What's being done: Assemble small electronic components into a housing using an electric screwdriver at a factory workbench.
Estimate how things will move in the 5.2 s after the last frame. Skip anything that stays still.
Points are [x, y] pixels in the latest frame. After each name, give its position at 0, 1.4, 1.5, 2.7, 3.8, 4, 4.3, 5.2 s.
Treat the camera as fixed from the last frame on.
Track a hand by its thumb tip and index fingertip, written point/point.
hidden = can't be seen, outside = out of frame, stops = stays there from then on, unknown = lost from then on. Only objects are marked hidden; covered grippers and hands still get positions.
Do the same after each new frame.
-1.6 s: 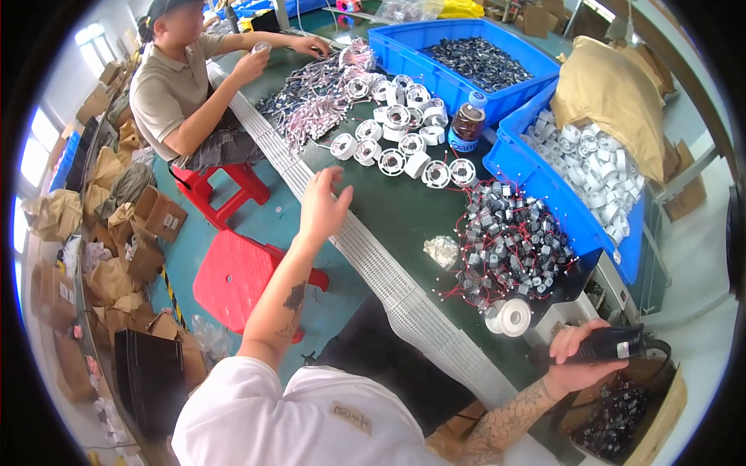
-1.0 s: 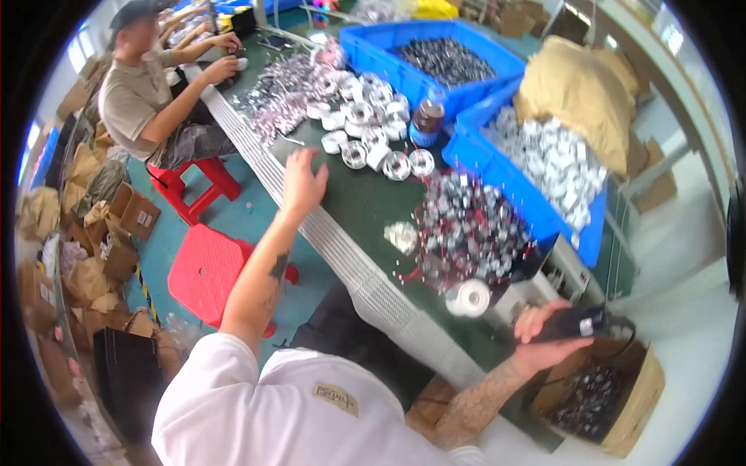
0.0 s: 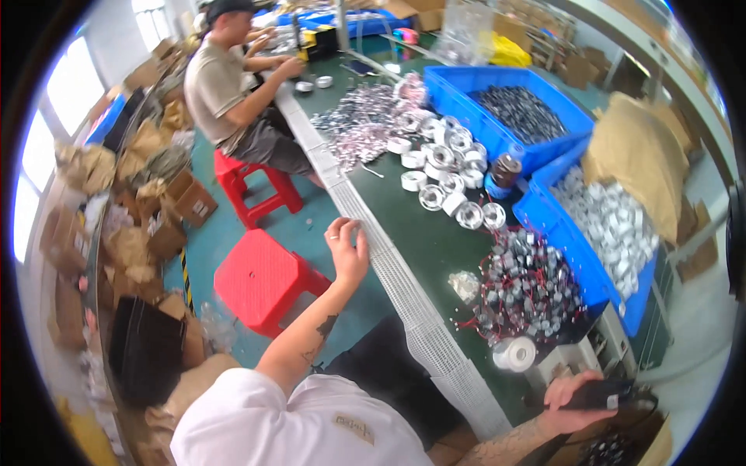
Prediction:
black electric screwdriver: [594, 395] [598, 387] [596, 385] [591, 389] hidden hidden hidden [609, 406]
left hand: [361, 235]/[357, 225] [364, 218]/[338, 213] [362, 217]/[336, 212] [350, 210]/[326, 206] [577, 195]/[577, 183] [580, 193]/[580, 182] [572, 192]/[571, 184] [505, 349]/[533, 328]
right hand: [612, 413]/[591, 370] [577, 404]/[596, 351] [572, 401]/[592, 350] [548, 405]/[570, 367] [578, 420]/[603, 374] [574, 421]/[604, 374] [573, 425]/[602, 376] [570, 424]/[598, 384]

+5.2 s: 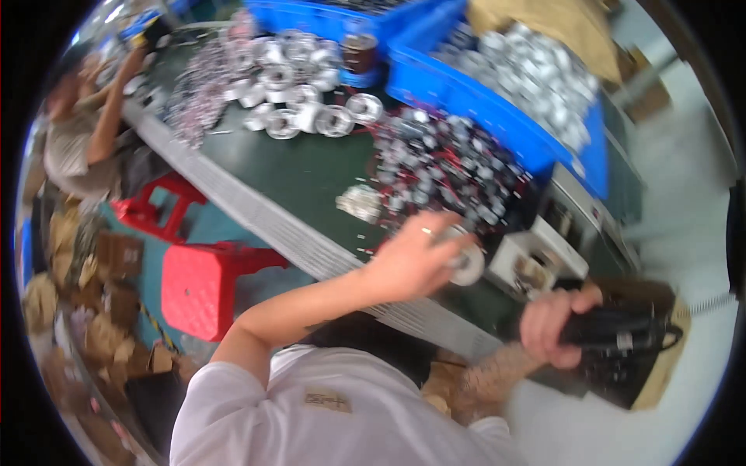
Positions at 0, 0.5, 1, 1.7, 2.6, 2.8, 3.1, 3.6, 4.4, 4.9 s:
black electric screwdriver: [604, 329] [604, 314] [600, 307] [618, 321] [616, 321] [619, 319] [617, 290] [598, 274] [616, 314] [595, 300]
round white plastic housing: [452, 239] [471, 264] [468, 265] [468, 265] [468, 265] [468, 265] [468, 265] [468, 265] [406, 186] hidden
small motor with red wires: hidden hidden hidden hidden [471, 266] [469, 264] [466, 263] [466, 265] [405, 186] hidden
left hand: [450, 267]/[474, 234] [467, 295]/[495, 257] [458, 137]/[474, 130] [470, 245]/[477, 235] [461, 260]/[464, 237] [465, 262]/[457, 252] [467, 259]/[463, 239] [468, 262]/[467, 241] [394, 166]/[394, 160] [435, 62]/[440, 48]
right hand: [557, 357]/[583, 300] [565, 347]/[586, 279] [559, 337]/[572, 269] [577, 333]/[603, 277] [572, 301]/[604, 275] [576, 308]/[609, 259] [567, 271]/[597, 223] [536, 252]/[567, 211] [589, 308]/[612, 262] [555, 295]/[588, 256]

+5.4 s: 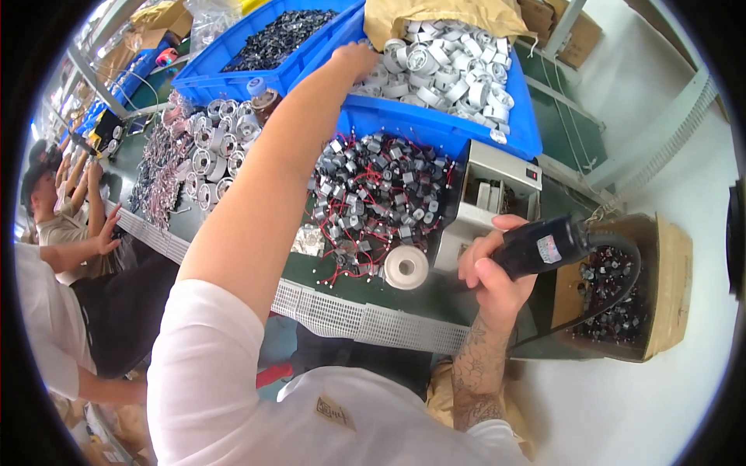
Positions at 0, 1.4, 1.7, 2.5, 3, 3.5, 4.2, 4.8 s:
black electric screwdriver: [530, 250] [547, 252] [544, 254] [572, 276] [583, 264] [548, 284] [482, 253] [533, 277]
small motor with red wires: hidden hidden hidden [412, 259] [406, 259] [433, 343] hidden hidden
left hand: [360, 75]/[373, 59] [381, 162]/[389, 153] [382, 155]/[389, 151] [416, 250]/[424, 245] [411, 254]/[406, 246] [438, 361]/[430, 351] [511, 413]/[526, 402] [401, 387]/[415, 375]
right hand: [475, 262]/[495, 217] [495, 263]/[512, 213] [501, 263]/[517, 211] [521, 280]/[550, 224] [526, 256]/[562, 212] [533, 292]/[540, 233] [433, 295]/[450, 247] [496, 303]/[503, 238]

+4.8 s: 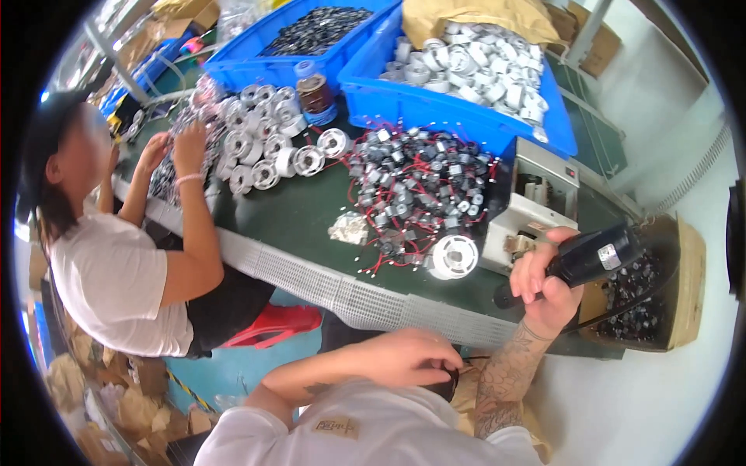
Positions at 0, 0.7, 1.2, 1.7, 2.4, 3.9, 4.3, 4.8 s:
black electric screwdriver: [580, 261] [586, 268] [579, 260] [579, 256] [582, 275] [608, 257] [599, 249] [577, 232]
small motor with red wires: hidden hidden hidden [385, 119] [413, 161] [456, 254] stops
left hand: [444, 378]/[458, 366] [413, 138]/[416, 125] [385, 136]/[384, 122] [398, 113]/[391, 111] [412, 143]/[411, 143] [457, 229]/[472, 215] [452, 243]/[453, 206] [454, 251]/[450, 230]
right hand: [550, 285]/[552, 225] [549, 311]/[559, 241] [560, 295]/[560, 234] [568, 283]/[559, 225] [556, 307]/[556, 237] [569, 255]/[587, 214] [551, 246]/[563, 184] [519, 229]/[534, 178]

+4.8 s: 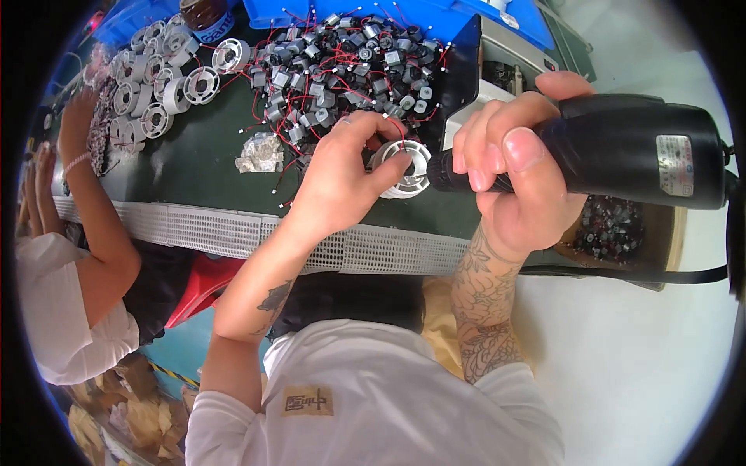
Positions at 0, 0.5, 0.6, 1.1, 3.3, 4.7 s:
black electric screwdriver: [612, 151] [600, 153] [599, 154] [607, 142] [613, 170] [618, 163]
left hand: [402, 163]/[394, 136] [405, 166]/[398, 143] [405, 167]/[399, 144] [395, 160]/[401, 147] [413, 202]/[419, 138] [396, 125]/[396, 110]
right hand: [518, 134]/[534, 58] [503, 141]/[530, 61] [500, 149]/[526, 65] [512, 146]/[544, 53] [587, 189]/[582, 109] [575, 179]/[579, 98]

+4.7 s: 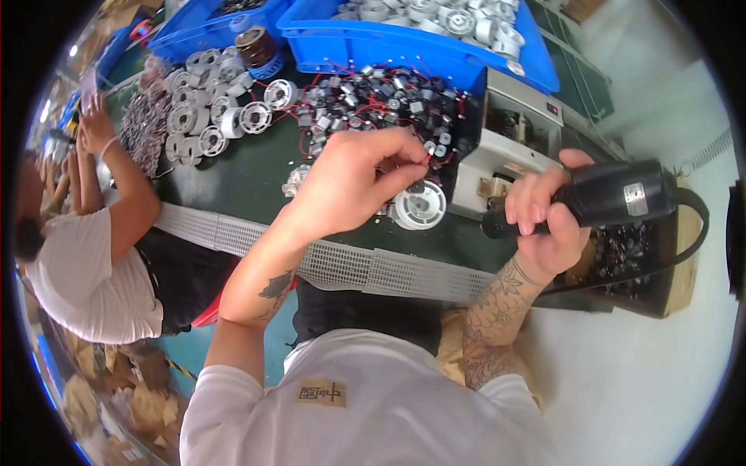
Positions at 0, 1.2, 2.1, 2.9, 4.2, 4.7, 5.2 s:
black electric screwdriver: [597, 196] [608, 215] [550, 195] [599, 212] [559, 198] [558, 200] [569, 200]
round white plastic housing: [420, 204] [420, 204] [420, 204] [352, 161] hidden hidden hidden
small motor with red wires: [415, 185] [425, 204] [429, 205] [352, 160] hidden hidden hidden
left hand: [415, 171]/[416, 159] [428, 193]/[440, 177] [435, 204]/[443, 187] [333, 152]/[332, 143] [383, 11]/outside [377, 8]/outside [374, 133]/[390, 115]
right hand: [555, 213]/[564, 141] [561, 217]/[577, 152] [478, 194]/[509, 131] [569, 215]/[578, 148] [529, 207]/[537, 152] [528, 206]/[536, 151] [530, 214]/[543, 152]

